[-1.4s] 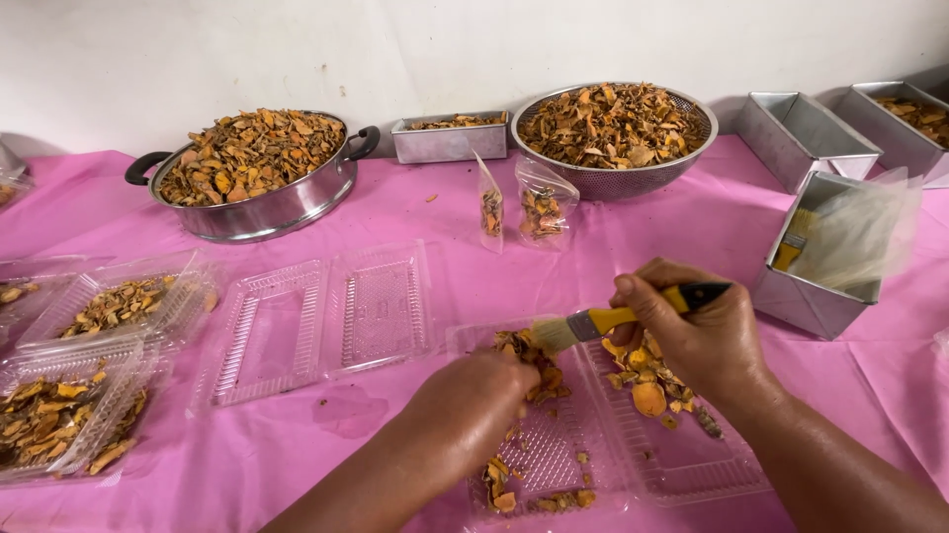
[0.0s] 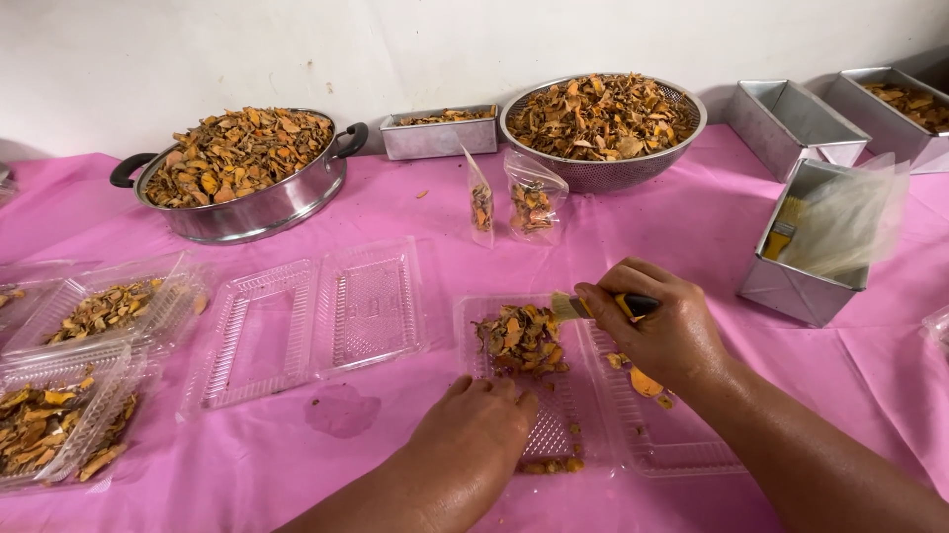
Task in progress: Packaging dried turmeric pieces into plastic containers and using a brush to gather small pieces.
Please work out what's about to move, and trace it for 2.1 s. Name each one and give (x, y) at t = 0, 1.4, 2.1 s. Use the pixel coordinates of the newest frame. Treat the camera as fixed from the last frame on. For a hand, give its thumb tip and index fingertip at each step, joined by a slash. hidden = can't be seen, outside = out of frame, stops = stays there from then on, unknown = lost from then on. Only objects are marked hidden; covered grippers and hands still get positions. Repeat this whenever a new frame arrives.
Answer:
yellow and black handled brush: (605, 305) (622, 291) (624, 289)
dried turmeric piece: hidden (520, 434) (537, 340)
left hand: (486, 451)/(521, 417) (522, 435)/(529, 427) (532, 341)/(529, 321)
right hand: (583, 292)/(596, 307) (620, 256)/(614, 285) (628, 250)/(620, 281)

